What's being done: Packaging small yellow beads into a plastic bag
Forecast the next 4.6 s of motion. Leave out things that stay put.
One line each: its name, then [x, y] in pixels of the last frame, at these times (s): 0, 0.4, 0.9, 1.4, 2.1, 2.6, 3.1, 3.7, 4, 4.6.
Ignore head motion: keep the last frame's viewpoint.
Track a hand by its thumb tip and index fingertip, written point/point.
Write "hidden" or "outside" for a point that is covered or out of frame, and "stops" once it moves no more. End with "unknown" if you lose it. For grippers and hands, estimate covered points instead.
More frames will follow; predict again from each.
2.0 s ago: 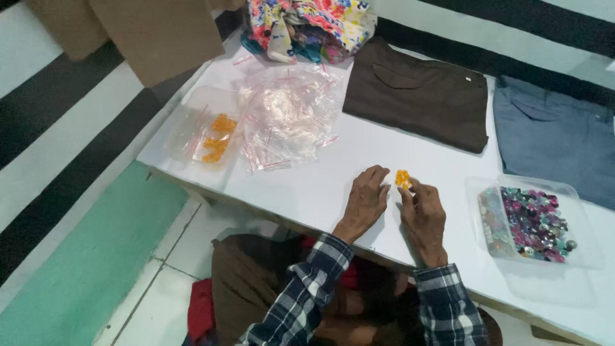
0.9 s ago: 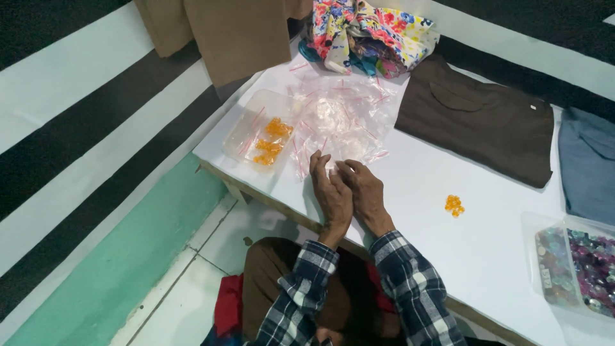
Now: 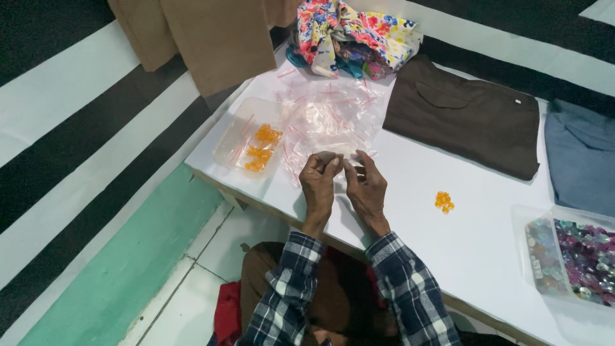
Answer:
small clear zip bag: [344, 159] [368, 168] [431, 193] [448, 219] [446, 221] [465, 238] [453, 251] [446, 230] [427, 211] [427, 206]
left hand: [338, 159]/[335, 154] [352, 160]/[348, 155] [409, 184]/[408, 163] [458, 219]/[449, 210] [434, 216]/[440, 213] [445, 238]/[472, 229] [444, 252]/[441, 250] [443, 227]/[442, 224] [424, 205]/[427, 199] [421, 205]/[426, 199]
right hand: [345, 162]/[357, 150] [376, 174]/[374, 175] [440, 207]/[435, 204] [453, 220]/[452, 220] [452, 232]/[443, 217] [474, 248]/[463, 243] [467, 262]/[460, 259] [462, 234]/[454, 224] [475, 218]/[474, 205] [449, 213]/[451, 207]

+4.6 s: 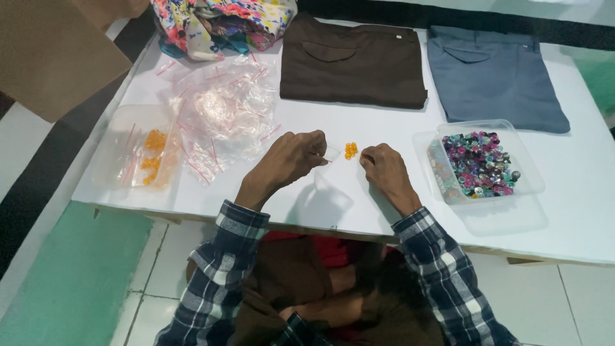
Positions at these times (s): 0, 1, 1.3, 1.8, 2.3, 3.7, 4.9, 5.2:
bunch of small yellow beads: [352, 151] [352, 151] [351, 151] [346, 150] [346, 150] [319, 172] stops
right hand: [362, 160]/[363, 154] [351, 144]/[344, 132] [358, 153]/[351, 139] [363, 159]/[361, 154] [358, 147]/[355, 137] [351, 145]/[352, 139] [348, 149]/[352, 146] [355, 161]/[355, 153]

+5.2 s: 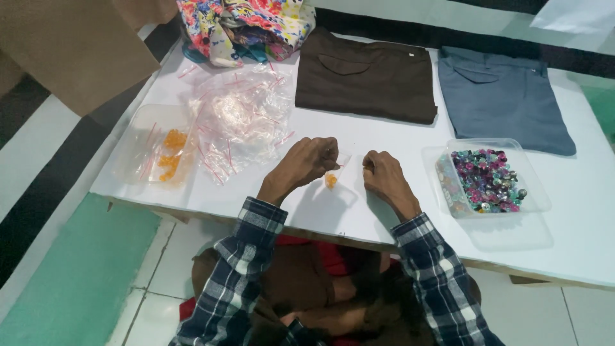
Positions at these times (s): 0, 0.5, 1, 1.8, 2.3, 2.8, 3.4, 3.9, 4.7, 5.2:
small clear zip bag: [336, 170] [339, 170] [340, 170] [350, 172] [351, 174] [343, 176] [323, 176] [280, 157] [139, 143] [154, 151]
bunch of small yellow beads: [331, 181] [333, 179] [335, 180] [348, 183] [349, 184] [344, 186] [326, 186] [294, 170] [155, 143] [159, 146]
left hand: [328, 166]/[334, 161] [333, 167]/[339, 161] [337, 167]/[339, 162] [352, 176]/[347, 133] [356, 170]/[352, 159] [353, 169]/[349, 160] [336, 165]/[335, 160] [280, 144]/[278, 140] [125, 142]/[122, 137] [151, 147]/[155, 143]
right hand: [365, 172]/[365, 163] [367, 173]/[365, 165] [353, 155]/[351, 143] [368, 171]/[360, 166] [364, 164]/[362, 158] [354, 166]/[349, 165] [334, 167]/[329, 165] [301, 170]/[300, 160] [165, 137]/[165, 129] [172, 154]/[169, 155]

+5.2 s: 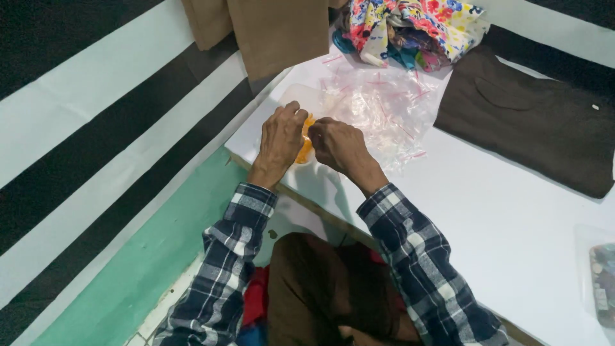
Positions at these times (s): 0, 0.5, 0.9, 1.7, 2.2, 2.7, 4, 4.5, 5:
small clear zip bag: [306, 133] [305, 132] [309, 133] [310, 134] [324, 134] [333, 127] stops
bunch of small yellow beads: [308, 128] [311, 125] [315, 125] [322, 129] [340, 133] [345, 131] stops
left hand: [297, 126]/[302, 123] [303, 141]/[308, 131] [308, 141]/[310, 138] [314, 149]/[319, 137] [343, 133]/[340, 138] outside outside outside outside
right hand: [315, 139]/[309, 138] [313, 151]/[314, 152] [315, 153]/[318, 155] [321, 155]/[321, 148] [396, 164]/[401, 153] outside outside outside outside

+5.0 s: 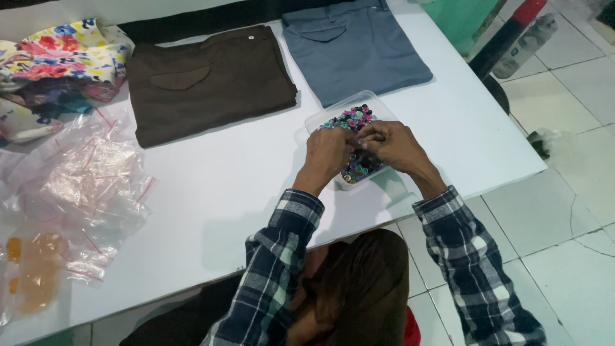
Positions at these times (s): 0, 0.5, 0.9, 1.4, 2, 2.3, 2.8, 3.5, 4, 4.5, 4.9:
single yellow bead: hidden hidden hidden hidden hidden hidden hidden hidden [263, 173] [254, 183] [256, 181]
left hand: [348, 150]/[350, 145] [343, 139]/[348, 139] [345, 145]/[350, 146] [345, 143]/[353, 138] [362, 155]/[362, 158] [363, 152]/[363, 156] [367, 148]/[371, 143] [357, 131]/[358, 122] [263, 175]/[260, 168] [252, 186]/[254, 181] [254, 188]/[254, 179]
right hand: [363, 147]/[358, 135] [367, 136]/[361, 126] [375, 137]/[366, 133] [373, 153]/[366, 150] [379, 144]/[374, 134] [377, 145]/[371, 137] [377, 149]/[372, 134] [357, 129]/[356, 119] [265, 175]/[265, 173] [260, 183]/[260, 177] [259, 183]/[259, 174]

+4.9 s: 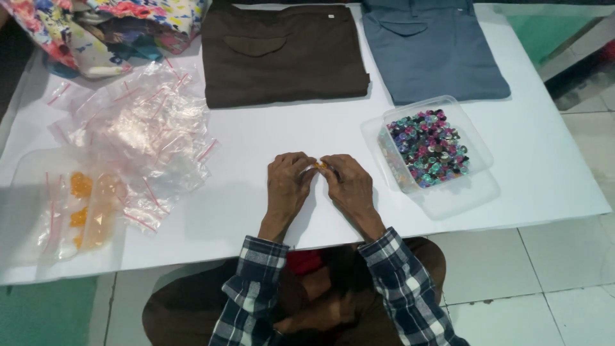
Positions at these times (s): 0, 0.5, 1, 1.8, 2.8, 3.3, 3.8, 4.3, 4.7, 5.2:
left hand: [313, 171]/[315, 163] [322, 165]/[315, 147] [405, 172]/[415, 163] [411, 159]/[411, 158] [442, 153]/[443, 143] [439, 149]/[444, 134] [429, 147]/[434, 140] [424, 141]/[431, 138] [419, 148]/[432, 140] [420, 159]/[424, 157]
right hand: [321, 168]/[323, 159] [339, 173]/[338, 159] [426, 176]/[414, 175] [454, 155]/[444, 153] [445, 152]/[441, 143] [453, 148]/[448, 142] [448, 154]/[442, 146] [433, 172]/[432, 166] [444, 161]/[429, 152] [444, 148]/[435, 140]

